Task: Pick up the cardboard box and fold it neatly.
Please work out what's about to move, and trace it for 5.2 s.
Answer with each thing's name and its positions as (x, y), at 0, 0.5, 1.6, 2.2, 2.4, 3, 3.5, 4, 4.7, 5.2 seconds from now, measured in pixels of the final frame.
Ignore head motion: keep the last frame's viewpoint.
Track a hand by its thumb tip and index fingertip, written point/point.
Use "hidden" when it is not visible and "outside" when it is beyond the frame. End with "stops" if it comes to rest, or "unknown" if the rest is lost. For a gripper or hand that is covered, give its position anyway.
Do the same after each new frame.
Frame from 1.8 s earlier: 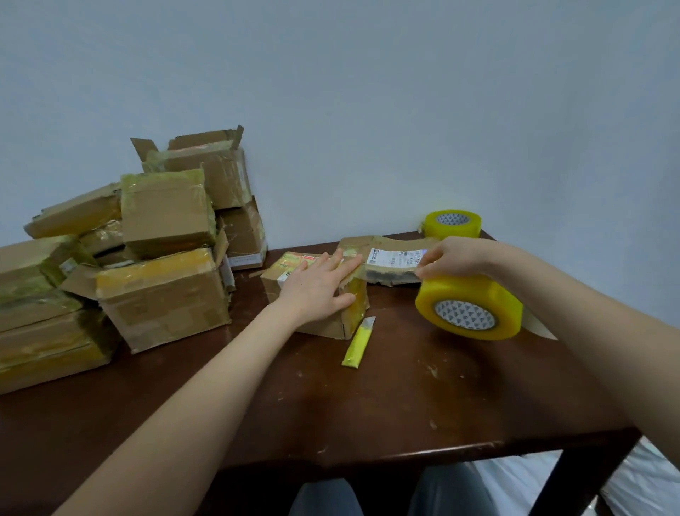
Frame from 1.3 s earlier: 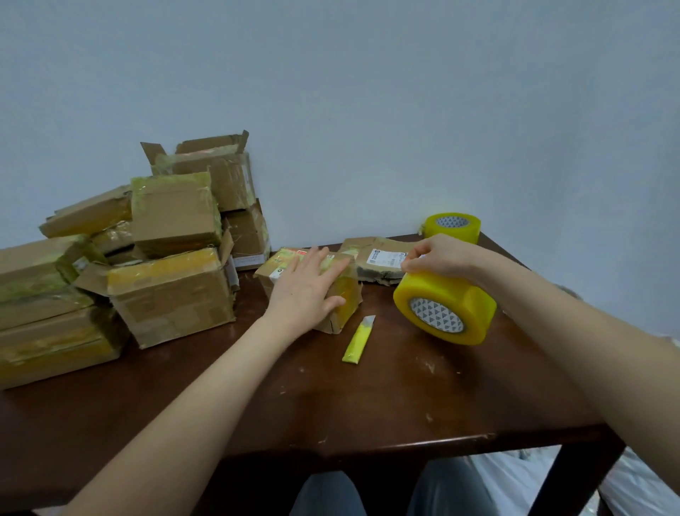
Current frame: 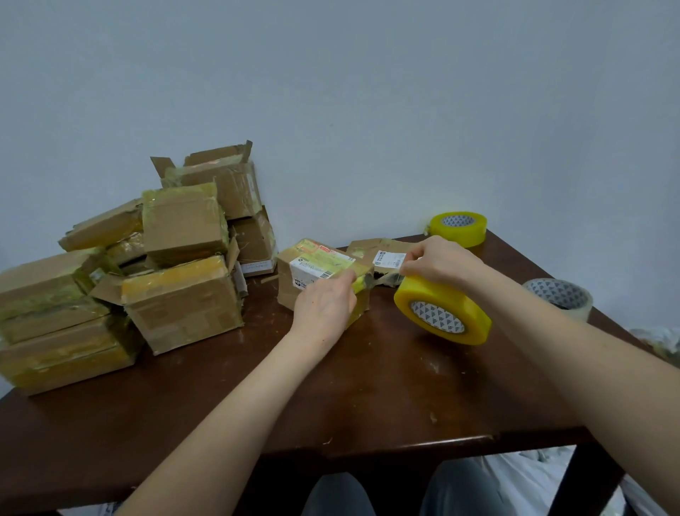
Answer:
yellow tape roll: (442, 309) (436, 304) (450, 303) (449, 302) (444, 300) (435, 297) (443, 297) (449, 297) (435, 287) (453, 287)
yellow utility knife: (361, 283) (354, 296) (354, 340) stops
left hand: (346, 282)/(350, 275) (353, 301)/(354, 287) (432, 253)/(447, 252) (427, 259)/(432, 264) (416, 251)/(417, 258) (389, 236)/(400, 245) (436, 242)/(418, 253) (403, 249)/(399, 259) (370, 242)/(375, 242) (409, 294)/(423, 293)
right hand: (402, 265)/(402, 272) (404, 259)/(404, 267) (432, 282)/(434, 265) (430, 283)/(428, 264) (427, 276)/(424, 264) (426, 304)/(433, 263) (411, 289)/(431, 257) (435, 292)/(446, 265) (418, 274)/(431, 252) (435, 263)/(460, 254)

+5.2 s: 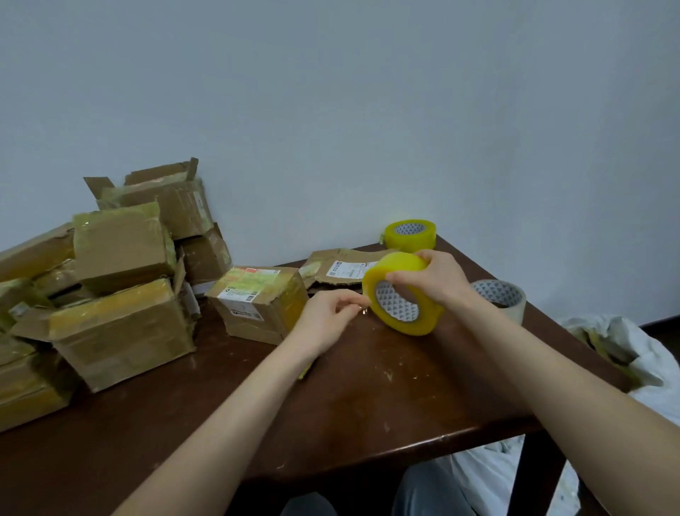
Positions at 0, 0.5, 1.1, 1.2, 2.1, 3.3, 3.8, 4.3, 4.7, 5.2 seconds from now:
small taped cardboard box: (258, 303) (258, 303) (258, 303) (258, 303) (258, 303) (258, 303) (258, 303) (232, 300) (215, 216) (216, 236)
yellow tape roll: (403, 294) (413, 292) (421, 298) (421, 298) (421, 298) (433, 249) (423, 268) stops
crumpled tape scrap: (365, 310) (372, 293) (397, 278) (412, 282) (521, 357) stops
left hand: (358, 305)/(372, 303) (364, 288)/(375, 290) (391, 282)/(398, 277) (407, 289)/(413, 280) (494, 370)/(515, 357) (401, 280)/(411, 276) (244, 245)/(240, 236) (232, 268)/(210, 273) (222, 239)/(203, 229) (294, 261)/(285, 255)
right hand: (381, 273)/(407, 262) (390, 262)/(397, 231) (396, 268)/(398, 278) (411, 271)/(415, 282) (525, 355)/(517, 349) (443, 240)/(466, 243) (353, 238)/(358, 237) (267, 278)/(292, 273) (282, 241)/(288, 226) (326, 244)/(315, 241)

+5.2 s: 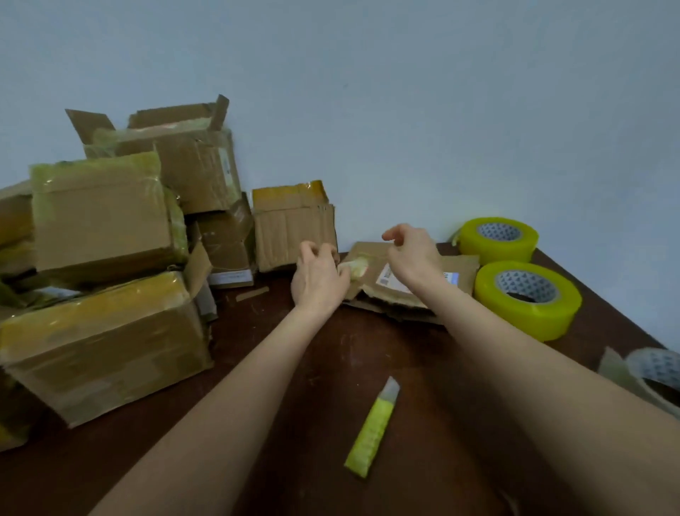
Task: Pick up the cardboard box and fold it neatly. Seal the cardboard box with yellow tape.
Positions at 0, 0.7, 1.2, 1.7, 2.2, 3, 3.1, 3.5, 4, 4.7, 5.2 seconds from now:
yellow tape roll: (497, 239) (497, 239) (497, 239) (497, 239) (497, 239) (497, 239) (497, 239) (497, 239) (497, 239) (501, 237) (437, 221)
yellow utility knife: (373, 428) (421, 434) (521, 394) stops
cardboard box with white shipping label: (404, 281) (404, 297) (386, 257) (387, 288) (377, 303) (336, 437) (338, 421) (346, 426) (353, 399) (372, 329) (369, 331)
left hand: (346, 263)/(333, 250) (364, 316)/(327, 291) (317, 257)/(322, 241) (294, 270)/(311, 263) (329, 243)/(275, 208) (294, 362)/(265, 283) (288, 343)/(245, 271) (285, 313)/(283, 271) (328, 323)/(331, 287) (374, 274)/(368, 252) (388, 297)/(368, 258)
right hand: (395, 246)/(379, 238) (408, 407)/(424, 399) (485, 279)/(512, 268) (437, 269)/(443, 259) (417, 277)/(430, 251) (383, 361)/(382, 303) (383, 349)/(422, 247) (386, 327)/(386, 284) (388, 308)/(370, 293) (466, 249)/(480, 234) (440, 216)/(436, 210)

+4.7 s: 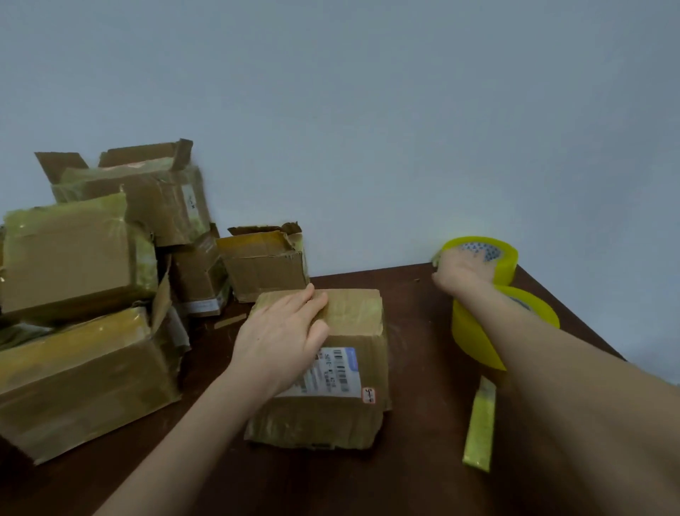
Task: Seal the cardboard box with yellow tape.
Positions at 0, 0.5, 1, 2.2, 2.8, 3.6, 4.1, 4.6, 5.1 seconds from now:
yellow tape roll: (480, 259) (411, 245) (318, 272) (187, 412) (184, 440) (202, 417) (371, 465) (337, 456) (387, 508)
cardboard box with white shipping label: (322, 367) (315, 370) (257, 500) outside outside outside outside outside outside
left hand: (328, 309)/(331, 283) (334, 335)/(331, 289) (274, 447)/(269, 337) (146, 342)/(153, 377) (199, 400)/(210, 430) (244, 391)/(238, 354) (250, 388)/(233, 342) (283, 452)/(278, 339) (271, 445)/(280, 350)
right hand: (444, 272)/(459, 256) (412, 240)/(410, 234) (318, 167)/(330, 187) (189, 316)/(226, 283) (156, 353)/(209, 287) (245, 325)/(282, 303) (341, 317)/(385, 305) (359, 329)/(364, 277) (387, 324)/(366, 280)

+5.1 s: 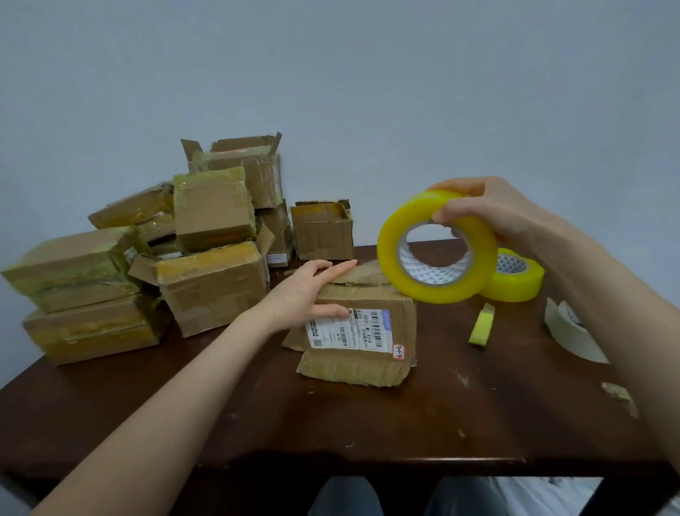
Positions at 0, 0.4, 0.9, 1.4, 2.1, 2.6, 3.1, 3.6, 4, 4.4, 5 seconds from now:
yellow tape roll: (437, 247) (441, 253) (471, 297) (450, 307) (445, 304) (439, 308) (439, 308) (439, 308) (435, 307) (452, 304) (469, 304)
yellow utility knife: (482, 325) (482, 325) (482, 325) (482, 325) (482, 325) (487, 334) (444, 228) (404, 228) (389, 233) (372, 257) (375, 257)
cardboard box with white shipping label: (357, 325) (357, 327) (361, 319) (344, 316) (331, 304) (330, 305) (334, 300) stops
left hand: (351, 311)/(358, 256) (346, 308)/(350, 269) (346, 300)/(350, 269) (315, 270)/(317, 259) (373, 284)/(382, 255) (374, 288)/(385, 259) (402, 225)/(404, 241) (396, 238)/(407, 252) (367, 224)/(371, 256) (365, 260)/(352, 265) (367, 261)/(359, 264)
right hand: (430, 219)/(421, 197) (435, 222)/(421, 206) (452, 271)/(444, 249) (439, 290)/(430, 264) (428, 289)/(428, 260) (471, 320)/(475, 323) (426, 242)/(453, 231) (391, 256)/(412, 238) (412, 253)/(428, 276) (418, 262)/(428, 267) (420, 273)/(421, 273)

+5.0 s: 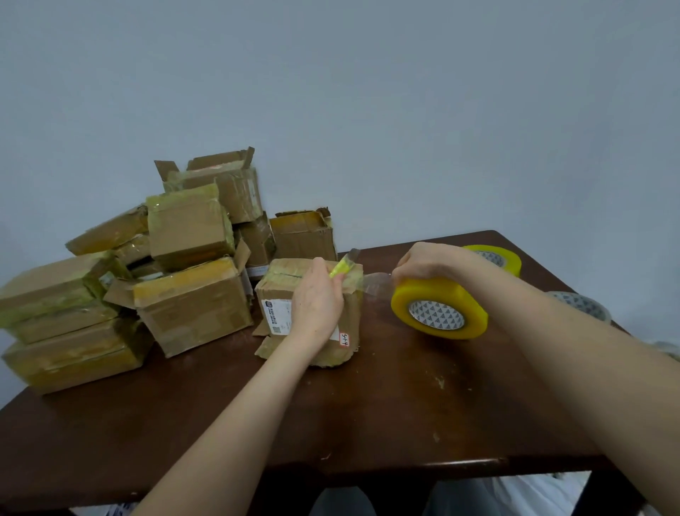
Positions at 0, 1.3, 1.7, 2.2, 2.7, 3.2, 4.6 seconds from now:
yellow tape roll: (439, 306) (437, 310) (437, 312) (439, 312) (441, 313) (446, 313) (455, 306)
yellow utility knife: (342, 266) (383, 286) (377, 284) (377, 293) (374, 294) (373, 288) (338, 344)
cardboard box with white shipping label: (309, 310) (318, 281) (319, 274) (339, 261) (336, 259) (372, 264) (369, 261)
left hand: (339, 269)/(331, 273) (372, 281)/(375, 277) (369, 285)/(372, 280) (368, 289)/(375, 282) (368, 293)/(370, 288) (371, 284)/(373, 273) (379, 282)/(382, 255)
right hand: (392, 277)/(396, 277) (393, 274)/(398, 267) (393, 276)/(396, 268) (397, 276)/(399, 271) (394, 279)/(396, 276) (406, 271)/(403, 268) (423, 263)/(419, 269)

